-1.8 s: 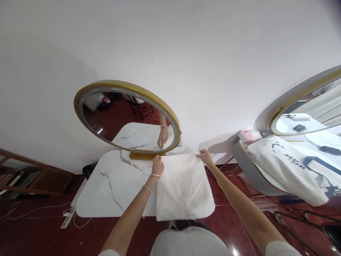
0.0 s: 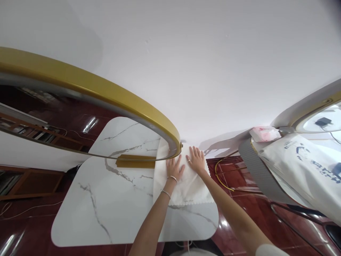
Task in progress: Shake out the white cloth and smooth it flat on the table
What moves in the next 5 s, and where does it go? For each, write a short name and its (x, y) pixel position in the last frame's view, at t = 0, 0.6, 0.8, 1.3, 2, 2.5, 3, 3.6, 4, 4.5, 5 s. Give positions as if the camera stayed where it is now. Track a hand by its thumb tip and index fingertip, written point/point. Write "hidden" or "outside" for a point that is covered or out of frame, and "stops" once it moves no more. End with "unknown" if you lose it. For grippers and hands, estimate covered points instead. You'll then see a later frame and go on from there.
white cloth: (182, 181) (187, 199) (187, 197) (187, 195) (172, 200) (156, 202) (159, 205) (127, 200) (135, 200) (134, 201) (107, 202)
left hand: (183, 166)/(181, 155) (184, 207)/(181, 193) (183, 200)/(181, 187) (184, 206)/(181, 190) (168, 212)/(165, 197) (146, 196)/(147, 186) (133, 177)/(137, 171) (131, 174)/(138, 167) (143, 184)/(148, 172) (143, 187)/(147, 172) (116, 184)/(118, 172)
right hand: (188, 156)/(190, 148) (198, 195)/(197, 184) (194, 200)/(195, 188) (191, 203)/(195, 188) unknown

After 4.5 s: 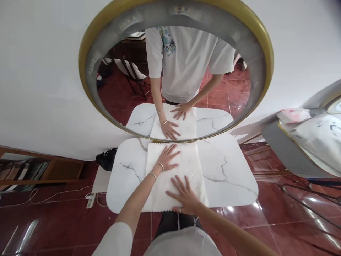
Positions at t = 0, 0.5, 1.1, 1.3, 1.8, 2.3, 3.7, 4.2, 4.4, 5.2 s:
white cloth: (174, 176) (149, 178) (142, 161) (140, 163) (142, 163) (137, 165) (155, 174) (199, 178) (189, 177) (167, 187)
left hand: (178, 165)/(181, 151) (151, 164)/(153, 152) (143, 147)/(145, 139) (138, 148)/(139, 140) (141, 156)/(140, 145) (130, 157)/(128, 149) (145, 189)/(140, 178) (188, 188)/(185, 175) (177, 189)/(176, 177) (150, 159)/(150, 157)
right hand: (172, 209)/(165, 192) (147, 190)/(145, 176) (145, 147)/(150, 139) (141, 147)/(145, 139) (148, 150)/(155, 142) (138, 151)/(141, 142) (150, 186)/(148, 174) (192, 186)/(193, 175) (183, 188)/(183, 176) (164, 195)/(162, 182)

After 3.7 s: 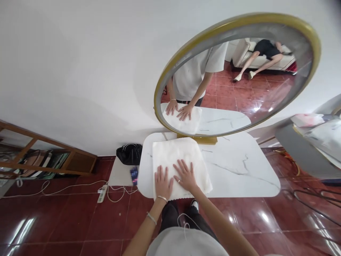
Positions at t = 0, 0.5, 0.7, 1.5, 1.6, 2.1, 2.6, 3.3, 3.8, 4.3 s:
white cloth: (180, 165) (222, 171) (213, 170) (191, 178) (191, 176) (194, 178) (215, 71) (212, 84) (194, 126) (197, 115)
left hand: (171, 178)/(167, 167) (212, 179)/(209, 167) (201, 180)/(200, 169) (173, 152)/(173, 150) (174, 151)/(173, 150) (197, 155)/(204, 161) (199, 14)/(209, 6) (173, 61)/(177, 49) (174, 130)/(173, 123) (166, 106)/(162, 103)
right hand: (175, 176)/(173, 165) (215, 178)/(215, 168) (206, 179)/(205, 168) (189, 186)/(186, 173) (188, 185)/(186, 173) (187, 177)/(196, 165) (237, 85)/(246, 72) (200, 76)/(214, 43) unknown

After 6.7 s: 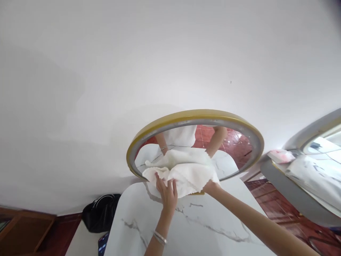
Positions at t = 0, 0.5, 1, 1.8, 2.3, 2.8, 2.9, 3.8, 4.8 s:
white cloth: (182, 178) (175, 176) (211, 142) (207, 188) (213, 155) (229, 172) (230, 177) (222, 231) (235, 247)
left hand: (172, 182)/(172, 180) (171, 181)/(170, 185) (213, 133)/(208, 116) (200, 195)/(199, 183) (210, 156)/(203, 141) (246, 176)/(246, 161) (234, 187)/(235, 173) outside/(201, 247) (234, 221)/(235, 220)

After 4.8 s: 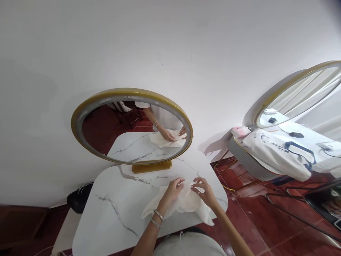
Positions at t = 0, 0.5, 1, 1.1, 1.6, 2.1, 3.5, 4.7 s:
white cloth: (182, 201) (184, 204) (190, 199) (191, 194) (188, 176) (210, 209) (193, 189) (193, 176)
left hand: (184, 184)/(187, 184) (186, 186)/(189, 186) (168, 205)/(171, 198) (165, 203)/(167, 202) (150, 176)/(150, 179) (149, 215)/(153, 224) (179, 168)/(174, 162) (192, 165)/(189, 157)
right hand: (192, 188)/(191, 188) (191, 183)/(193, 186) (195, 179)/(197, 181) (200, 176)/(202, 176) (233, 154)/(237, 154) (280, 195)/(282, 190) (181, 166)/(179, 159) (193, 154)/(193, 149)

